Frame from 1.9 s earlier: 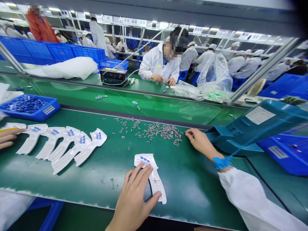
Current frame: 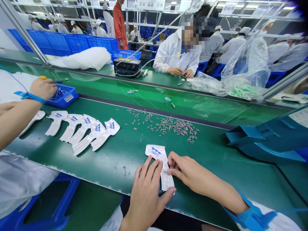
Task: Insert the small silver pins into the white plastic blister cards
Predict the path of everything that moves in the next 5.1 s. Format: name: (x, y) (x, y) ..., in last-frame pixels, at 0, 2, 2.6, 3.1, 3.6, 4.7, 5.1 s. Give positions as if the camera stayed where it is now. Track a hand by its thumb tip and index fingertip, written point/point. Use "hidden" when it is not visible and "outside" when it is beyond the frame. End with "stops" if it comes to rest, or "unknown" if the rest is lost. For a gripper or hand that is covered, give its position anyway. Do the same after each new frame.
white plastic card with blue buttons: (163, 166) (207, 100) stops
white plastic card with blue buttons: (107, 133) hidden (174, 167) stops
right hand: (168, 169)/(171, 170) (194, 148)/(191, 150) (171, 166)/(172, 171) (170, 169)/(173, 180) (169, 171)/(172, 181) (173, 181)/(169, 183) (176, 177)/(175, 184)

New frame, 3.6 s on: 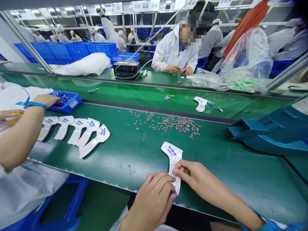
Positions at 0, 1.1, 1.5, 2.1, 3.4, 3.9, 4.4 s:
white plastic card with blue buttons: (175, 164) (176, 162) (176, 162) (176, 161) (177, 164) (169, 106) (272, 96)
left hand: (172, 194)/(177, 196) (171, 180)/(175, 180) (176, 178)/(180, 177) (178, 184)/(178, 170) (174, 184)/(172, 165) (136, 172)/(136, 161) (112, 168)/(114, 158)
right hand: (173, 167)/(176, 177) (176, 176)/(174, 179) (179, 173)/(179, 180) (184, 169)/(186, 179) (175, 170)/(177, 173) (168, 117)/(169, 115) (195, 119)/(188, 118)

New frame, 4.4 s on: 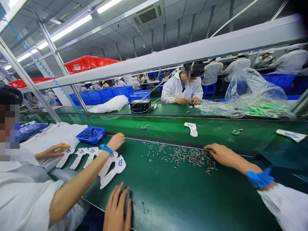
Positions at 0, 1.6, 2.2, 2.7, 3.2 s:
white plastic card with blue buttons: (115, 171) hidden (176, 211) stops

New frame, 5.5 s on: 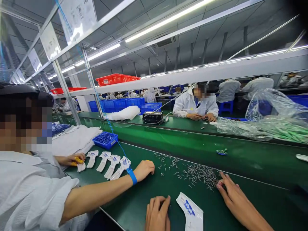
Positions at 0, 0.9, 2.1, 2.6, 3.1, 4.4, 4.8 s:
white plastic card with blue buttons: (193, 214) (193, 214) (193, 214) (193, 214) (193, 214) (195, 218) (193, 221)
right hand: (216, 185)/(216, 188) (215, 178)/(215, 183) (216, 182)/(213, 179) (218, 181)/(217, 183) (217, 181)/(217, 183) (203, 228)/outside outside

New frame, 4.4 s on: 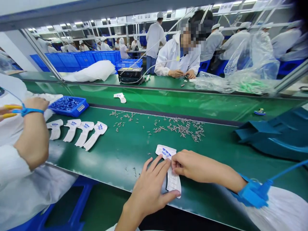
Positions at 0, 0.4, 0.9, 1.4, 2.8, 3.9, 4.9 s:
white plastic card with blue buttons: (171, 168) (171, 169) (172, 168) (171, 162) (171, 162) (172, 162) (215, 92)
white plastic card with blue buttons: (96, 135) (96, 135) (96, 135) (96, 135) (96, 135) (96, 135) (106, 138)
left hand: (181, 196)/(175, 161) (181, 197)/(175, 163) (181, 194)/(174, 160) (149, 155)/(152, 151) (179, 173)/(183, 174) (181, 179)/(174, 159) (111, 146)/(105, 138)
right hand: (175, 168)/(177, 173) (175, 171)/(178, 177) (175, 169)/(176, 170) (183, 158)/(182, 162) (180, 170)/(182, 174) (178, 164)/(180, 170) unknown

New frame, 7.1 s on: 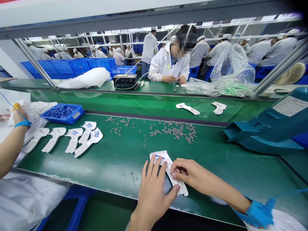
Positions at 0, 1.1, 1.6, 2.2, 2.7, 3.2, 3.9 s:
left hand: (176, 185)/(168, 162) (175, 186)/(169, 163) (174, 185)/(170, 164) (174, 177)/(178, 175) (179, 183)/(174, 167) (183, 190)/(173, 166) (185, 191)/(174, 166)
right hand: (172, 173)/(174, 177) (193, 143)/(190, 140) (194, 145)/(193, 144) (174, 171)/(177, 173) (177, 169)/(178, 176) stops

